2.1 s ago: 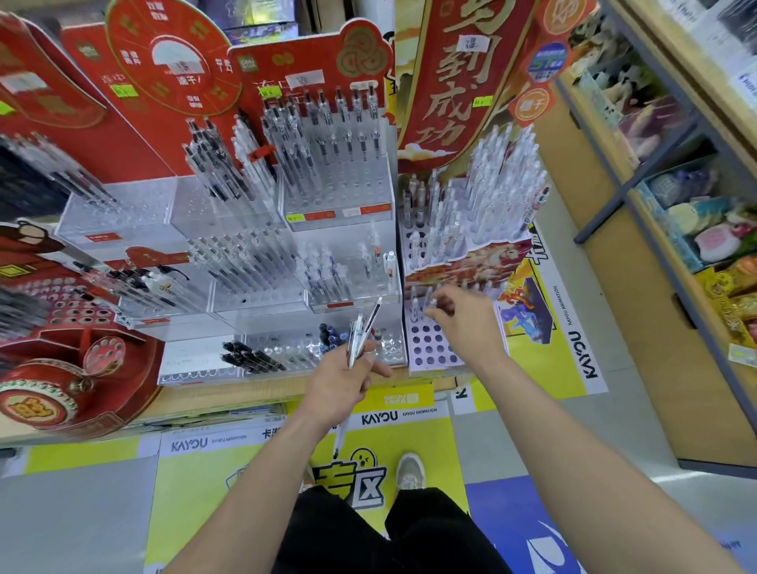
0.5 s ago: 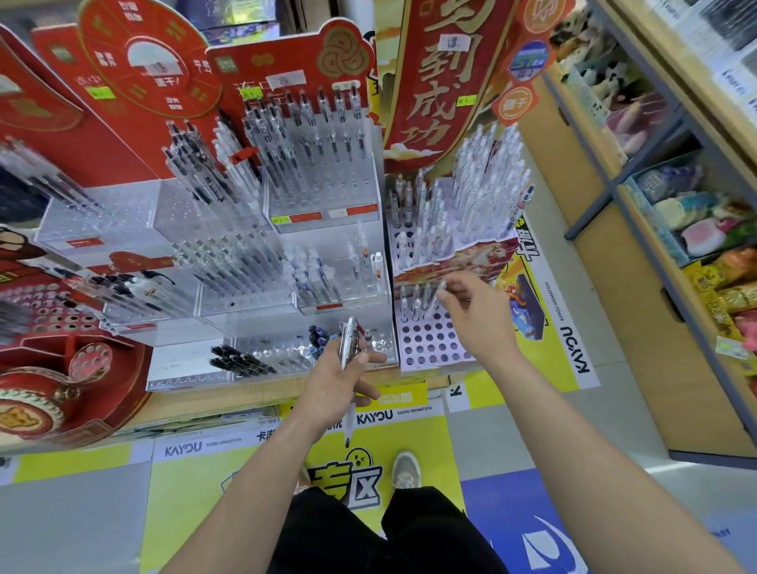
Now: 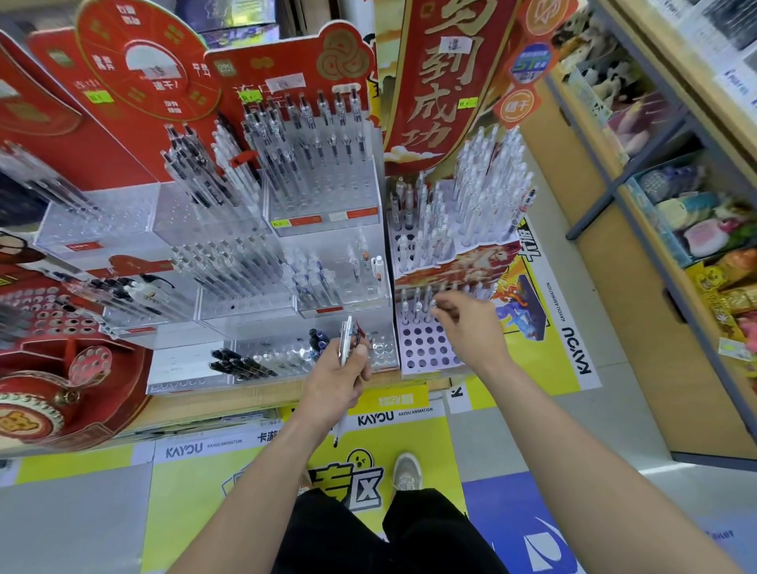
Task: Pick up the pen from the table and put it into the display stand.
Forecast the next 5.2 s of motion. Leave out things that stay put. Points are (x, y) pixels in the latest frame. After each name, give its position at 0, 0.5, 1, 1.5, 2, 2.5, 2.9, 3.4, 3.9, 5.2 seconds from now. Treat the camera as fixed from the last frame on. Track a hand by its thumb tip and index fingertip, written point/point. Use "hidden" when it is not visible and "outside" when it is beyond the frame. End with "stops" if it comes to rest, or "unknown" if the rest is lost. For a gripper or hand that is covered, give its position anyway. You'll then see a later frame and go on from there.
small bunch of pens: (347, 347) (358, 342) (382, 352) (378, 346) (384, 344) hidden hidden hidden hidden hidden
white gel pen: hidden hidden (402, 325) (448, 301) (454, 303) (441, 306) hidden hidden hidden hidden
black-tipped gel pen: hidden hidden hidden hidden hidden (386, 334) (397, 333) (402, 318) (81, 342) (2, 355)
left hand: (361, 346)/(368, 349) (359, 347)/(374, 358) (384, 345)/(394, 365) (383, 350)/(385, 336) (377, 348)/(390, 352) (379, 347)/(391, 354) (391, 343)/(403, 347) (380, 357)/(387, 349) (94, 368)/(102, 353) outside/(11, 384)
right hand: (438, 309)/(436, 301) (423, 306)/(424, 306) (409, 305)/(409, 298) (456, 291)/(456, 280) (463, 292)/(462, 281) (441, 302)/(443, 295) (394, 323)/(397, 310) (402, 301)/(405, 295) (42, 314)/(55, 296) (2, 332)/(3, 329)

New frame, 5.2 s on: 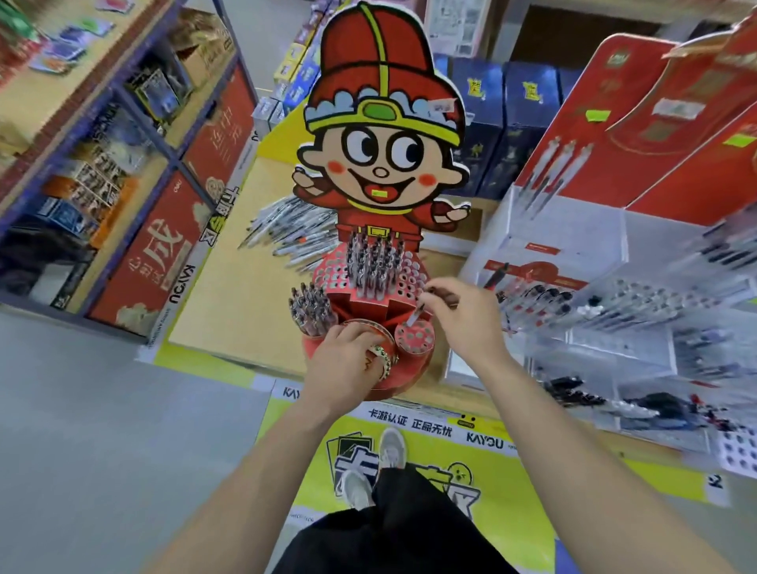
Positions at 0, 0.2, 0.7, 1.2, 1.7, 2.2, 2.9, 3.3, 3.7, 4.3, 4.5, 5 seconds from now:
pile of loose pens: (293, 230) (293, 230) (293, 230) (293, 230) (293, 230) (293, 230) (293, 230) (293, 230) (304, 196) (310, 204) stops
left hand: (380, 356)/(381, 335) (379, 356)/(379, 337) (381, 348)/(383, 334) (380, 344)/(383, 335) (371, 342)/(377, 331) (218, 306)/(233, 281) (229, 249)/(226, 212) (267, 225)/(267, 193) (267, 229)/(279, 200) stops
right hand: (424, 294)/(421, 290) (420, 297)/(417, 293) (409, 309)/(409, 302) (406, 314)/(407, 308) (403, 312)/(406, 307) (291, 303)/(314, 279) (277, 256)/(319, 247) (312, 243)/(348, 248) (305, 239)/(334, 239) (328, 233)/(355, 239) (325, 230)/(352, 237) (281, 266)/(315, 269)

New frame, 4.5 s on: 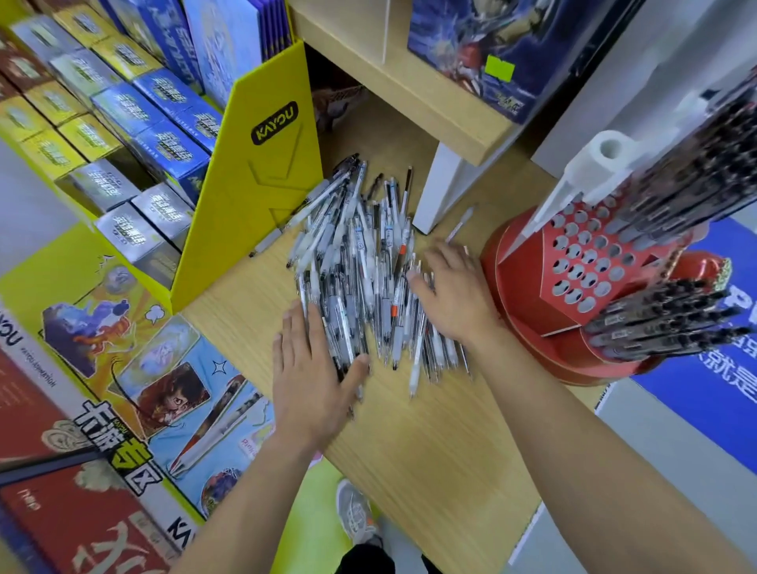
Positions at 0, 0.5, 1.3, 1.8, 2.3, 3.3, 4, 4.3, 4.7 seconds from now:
pile of loose pens: (364, 265) (372, 264) (367, 265) (366, 264) (368, 265) (380, 277) stops
large bunch of pens: hidden hidden hidden hidden hidden (376, 357) (357, 394) (344, 423) (352, 431)
left hand: (362, 350)/(307, 304) (373, 348)/(307, 305) (373, 332)/(318, 307) (369, 359)/(331, 323) (365, 354)/(339, 317) (406, 357)/(366, 339) (373, 390)/(366, 379) (361, 431)/(364, 424) (372, 441)/(367, 422)
right hand: (411, 268)/(426, 244) (440, 359)/(464, 312) (414, 361)/(431, 312) (387, 375)/(403, 318) (399, 372)/(408, 314) (416, 406)/(425, 326) (421, 363)/(421, 321) (388, 356)/(384, 324) (344, 334)/(360, 286)

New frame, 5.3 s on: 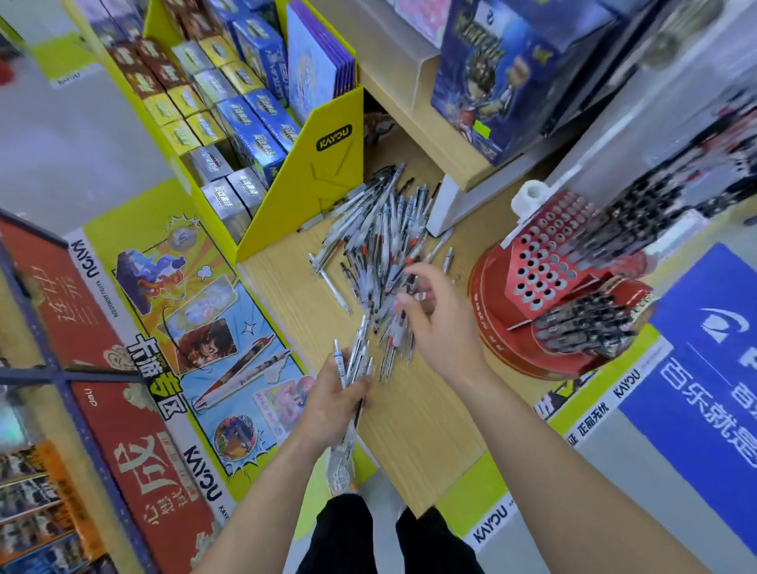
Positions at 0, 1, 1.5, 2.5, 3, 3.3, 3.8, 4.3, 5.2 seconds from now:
large bunch of pens: (354, 365) (685, 344) (687, 303) (702, 320) (722, 313) (731, 304) (709, 301) (689, 309) (687, 306)
black-tipped gel pen: (406, 296) outside (690, 224) (658, 239) (663, 237) (666, 236) (672, 233) stops
black-tipped gel pen: hidden hidden hidden hidden hidden (725, 258) outside (691, 217) (657, 226)
left hand: (367, 375)/(364, 364) (710, 355)/(712, 350) (714, 313)/(697, 299) (725, 313)/(701, 301) (744, 312)/(725, 307) (750, 307)/(738, 299) (730, 301)/(713, 293) (710, 308)/(689, 303) (708, 306)/(689, 299)
right hand: (399, 292)/(403, 270) outside (692, 211)/(682, 206) (654, 221)/(636, 223) (728, 244)/(687, 227) (720, 235)/(710, 225) outside (696, 191)/(686, 195) (666, 216)/(649, 212)

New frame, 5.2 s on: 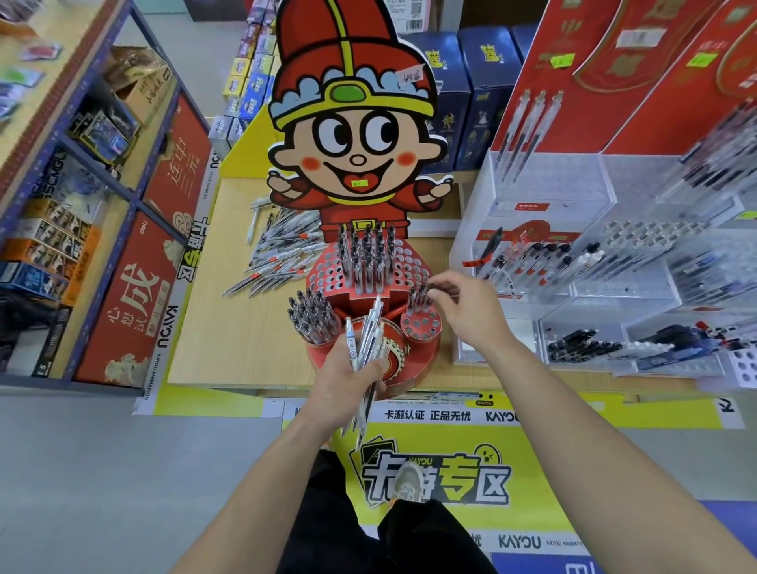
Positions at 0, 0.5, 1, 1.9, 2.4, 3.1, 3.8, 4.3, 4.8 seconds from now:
large bunch of pens: (367, 346) (389, 352) (394, 352) (417, 326) (488, 291) outside outside outside outside
white gel pen: hidden (400, 325) (406, 325) (454, 256) (608, 218) outside outside outside hidden
left hand: (382, 358)/(377, 346) (405, 361)/(401, 348) (409, 364)/(403, 350) (435, 337)/(436, 326) (507, 303)/(505, 302) outside outside outside outside
right hand: (432, 291)/(428, 283) (396, 303)/(400, 295) (407, 296)/(413, 297) (469, 228)/(473, 221) (630, 175)/(641, 163) outside outside outside outside

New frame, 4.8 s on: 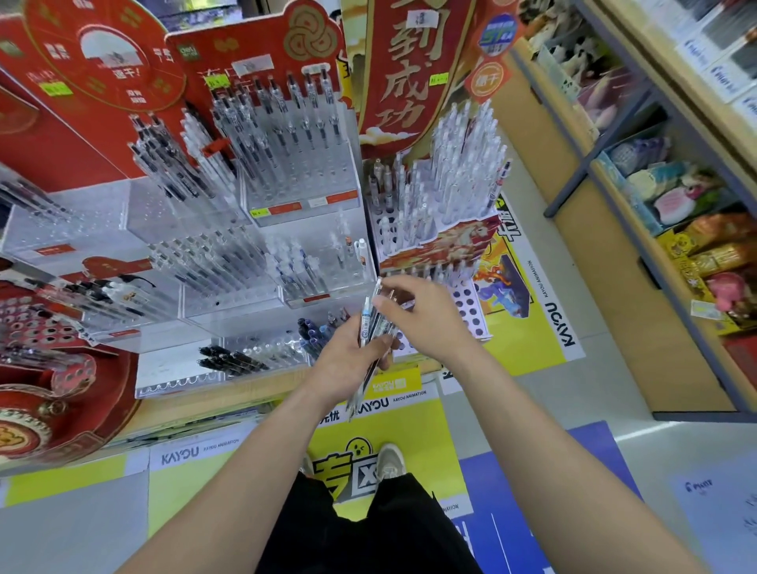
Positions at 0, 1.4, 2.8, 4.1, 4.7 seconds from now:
large bunch of pens: (371, 331) (382, 336) (378, 341) (389, 337) (390, 334)
white gel pen: (383, 305) (451, 283) (450, 281) hidden hidden
right hand: (376, 298)/(375, 291) (454, 284)/(456, 278) (454, 277)/(456, 266) (484, 258)/(491, 267) (483, 253)/(490, 264)

